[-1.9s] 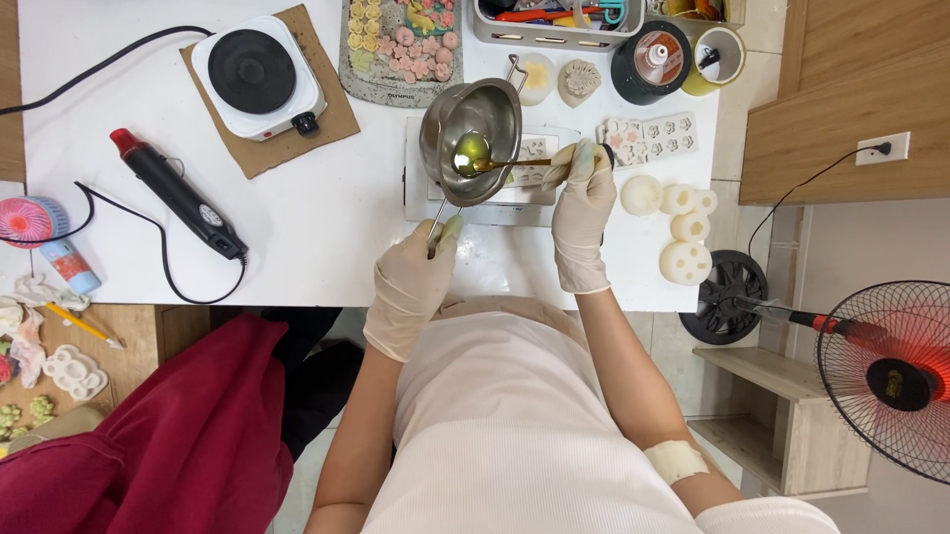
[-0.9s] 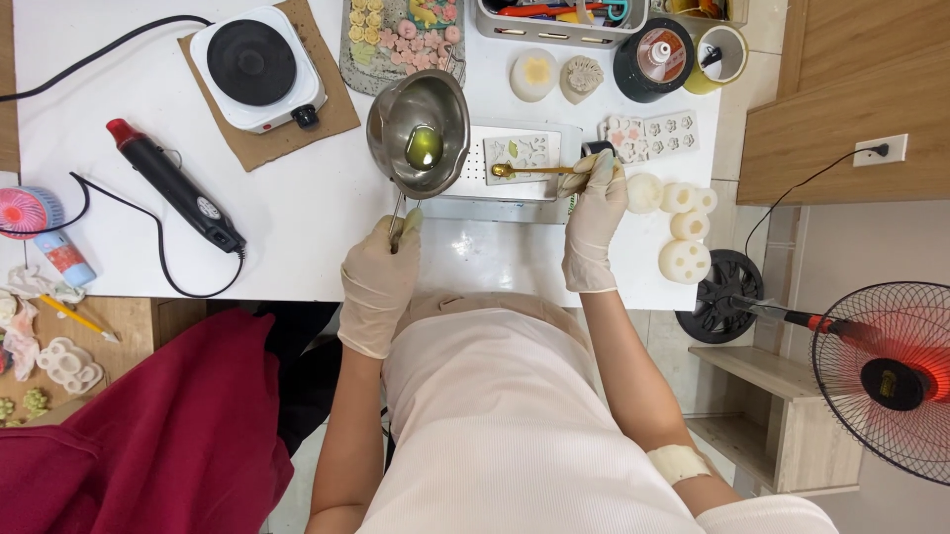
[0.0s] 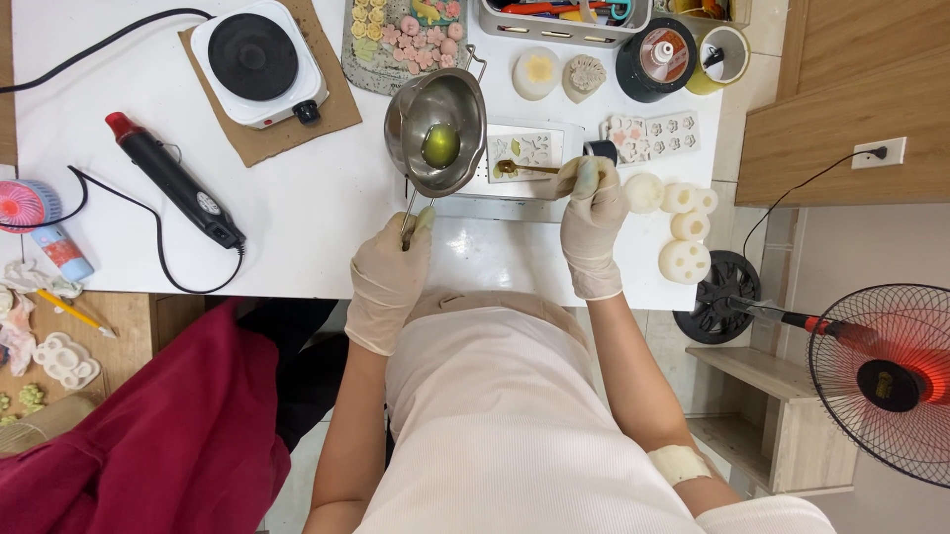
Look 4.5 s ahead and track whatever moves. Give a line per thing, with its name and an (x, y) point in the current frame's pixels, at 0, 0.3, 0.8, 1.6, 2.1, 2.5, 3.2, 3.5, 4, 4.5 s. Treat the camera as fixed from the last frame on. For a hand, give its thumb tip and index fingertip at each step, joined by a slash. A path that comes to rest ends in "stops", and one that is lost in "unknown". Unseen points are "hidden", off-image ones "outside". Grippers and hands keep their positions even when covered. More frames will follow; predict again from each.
steel melting pot with wire handle: (435, 132) (442, 134) (458, 134) (451, 134) (426, 131) (430, 133) (434, 134) (433, 134) (439, 135) (450, 143)
small gold spoon: (534, 168) (543, 159) (505, 158) (521, 161) (538, 169) (538, 169) (547, 172) (543, 172) (553, 160) (473, 168)
right hand: (585, 162)/(573, 173) (625, 141)/(600, 155) (570, 140)/(548, 153) (598, 143)/(570, 160) (610, 156)/(587, 168) (608, 156)/(585, 168) (610, 163)/(588, 177) (588, 170)/(580, 182) (631, 153)/(606, 166) (506, 186)/(496, 169)

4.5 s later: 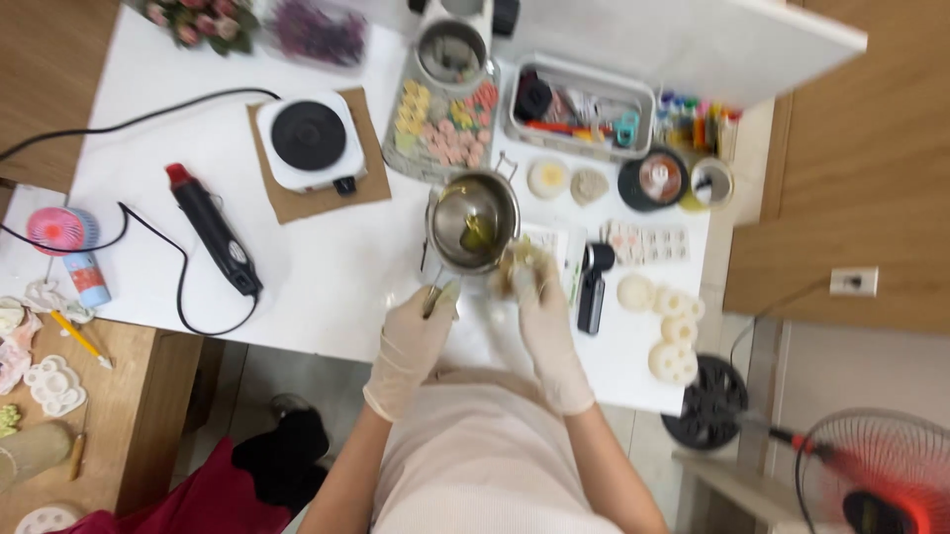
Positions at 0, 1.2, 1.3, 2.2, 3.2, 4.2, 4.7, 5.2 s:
steel melting pot with wire handle: (473, 223) (298, 112) stops
small gold spoon: (487, 243) (319, 129) stops
left hand: (450, 294)/(447, 307) (256, 195)/(285, 198) (253, 227)/(282, 234) (404, 281)/(391, 284) (403, 297)/(389, 299) (462, 320)/(438, 311) (428, 310)/(417, 297) (454, 241)/(441, 217)
right hand: (521, 265)/(513, 250) (570, 268)/(565, 246) (580, 274)/(575, 254) (562, 322)/(559, 311) (565, 362)/(563, 352) (642, 277)/(633, 268) (555, 103)/(569, 86) (596, 140)/(626, 110)

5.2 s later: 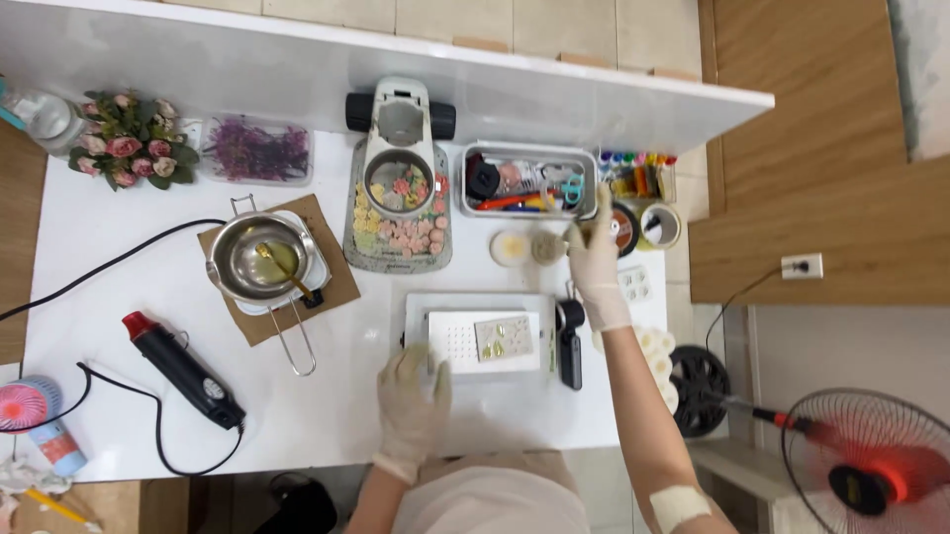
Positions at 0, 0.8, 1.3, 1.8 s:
metal tweezers: hidden (601, 334) (640, 356) (683, 394)
left hand: (442, 369)/(424, 346) (510, 375)/(483, 304) stops
right hand: (565, 229)/(589, 195) (587, 324)/(587, 322) (648, 348)/(622, 344) (683, 385)/(660, 384)

